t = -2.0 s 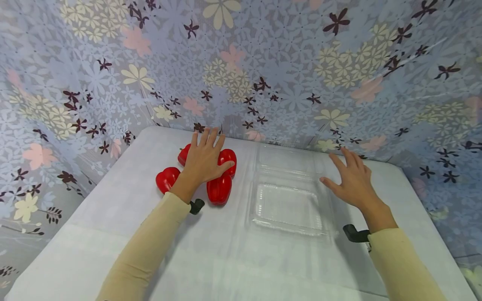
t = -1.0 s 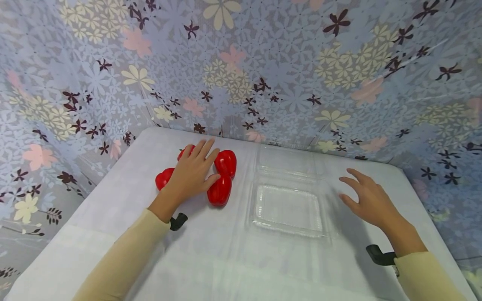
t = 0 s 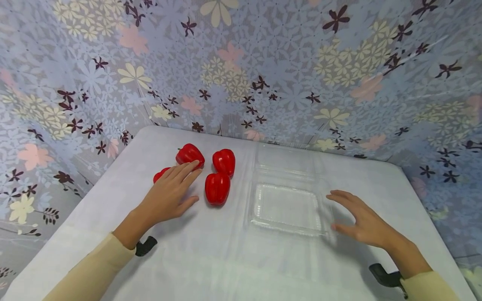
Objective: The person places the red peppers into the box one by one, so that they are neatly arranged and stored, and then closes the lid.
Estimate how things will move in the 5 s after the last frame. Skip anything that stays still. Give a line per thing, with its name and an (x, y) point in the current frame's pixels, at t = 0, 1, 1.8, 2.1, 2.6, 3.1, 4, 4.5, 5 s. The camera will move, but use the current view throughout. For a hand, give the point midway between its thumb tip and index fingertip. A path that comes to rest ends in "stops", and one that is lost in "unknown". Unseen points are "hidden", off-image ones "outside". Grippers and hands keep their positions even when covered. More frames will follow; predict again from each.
red bell pepper: (161, 176) (161, 176) (171, 183) stops
left hand: (206, 186) (194, 184) (181, 180) (180, 182) (179, 182) stops

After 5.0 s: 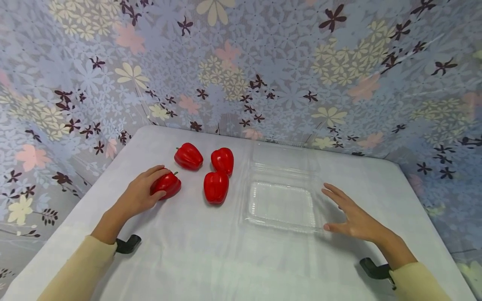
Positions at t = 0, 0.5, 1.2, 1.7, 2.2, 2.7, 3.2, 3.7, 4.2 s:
red bell pepper: (166, 186) (162, 183) (164, 178) (174, 177) (186, 176) (213, 175) (235, 177) (248, 176) (263, 178)
left hand: (174, 182) (170, 180) (172, 176) (181, 177) (197, 175) (224, 174) (246, 178) (258, 177) (273, 178)

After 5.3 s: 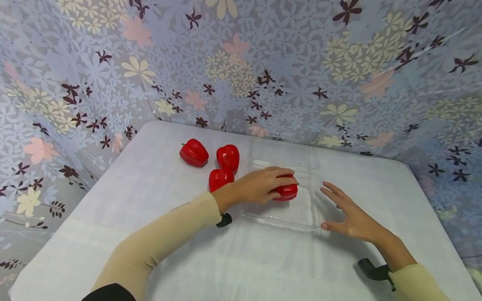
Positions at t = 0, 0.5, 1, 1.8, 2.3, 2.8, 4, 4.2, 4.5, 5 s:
red bell pepper: (284, 188) (290, 192) (290, 194) (294, 193) (298, 191) stops
left hand: (293, 190) (299, 194) (297, 196) (299, 192) (303, 191) (304, 191) (301, 185) (291, 184) (250, 182) (213, 186)

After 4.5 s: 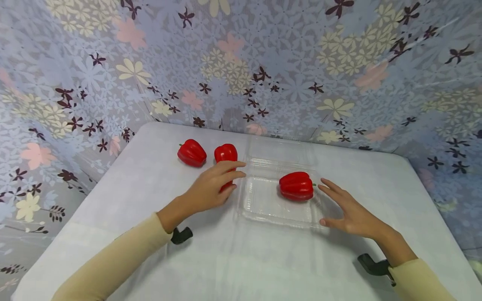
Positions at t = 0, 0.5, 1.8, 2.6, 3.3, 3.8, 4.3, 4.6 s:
red bell pepper: (224, 186) (224, 186) (219, 186) (219, 187) (218, 189) stops
left hand: (248, 181) (211, 185) (226, 180) (228, 187) (226, 188) stops

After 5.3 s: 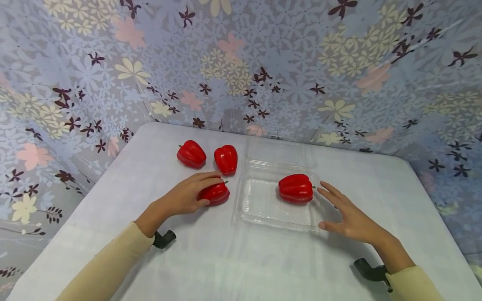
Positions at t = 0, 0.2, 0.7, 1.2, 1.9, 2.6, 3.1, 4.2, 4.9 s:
red bell pepper: (215, 193) (214, 193) (210, 193) (212, 192) (223, 190) (237, 192) (260, 198) (287, 204) (298, 209)
left hand: (223, 192) (223, 192) (218, 192) (220, 192) (231, 191) (245, 195) (269, 200) (294, 207) (304, 210)

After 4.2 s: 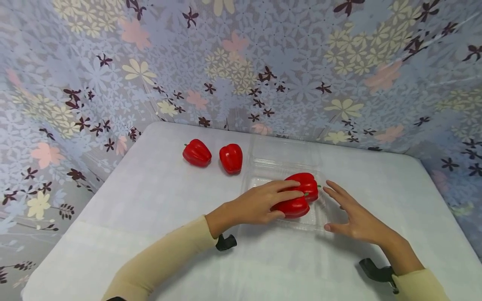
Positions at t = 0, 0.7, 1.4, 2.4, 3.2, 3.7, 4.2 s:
red bell pepper: (291, 204) (303, 209) (305, 211) (302, 212) stops
left hand: (298, 207) (309, 210) (311, 210) (307, 212) (246, 192) (221, 171) (232, 153)

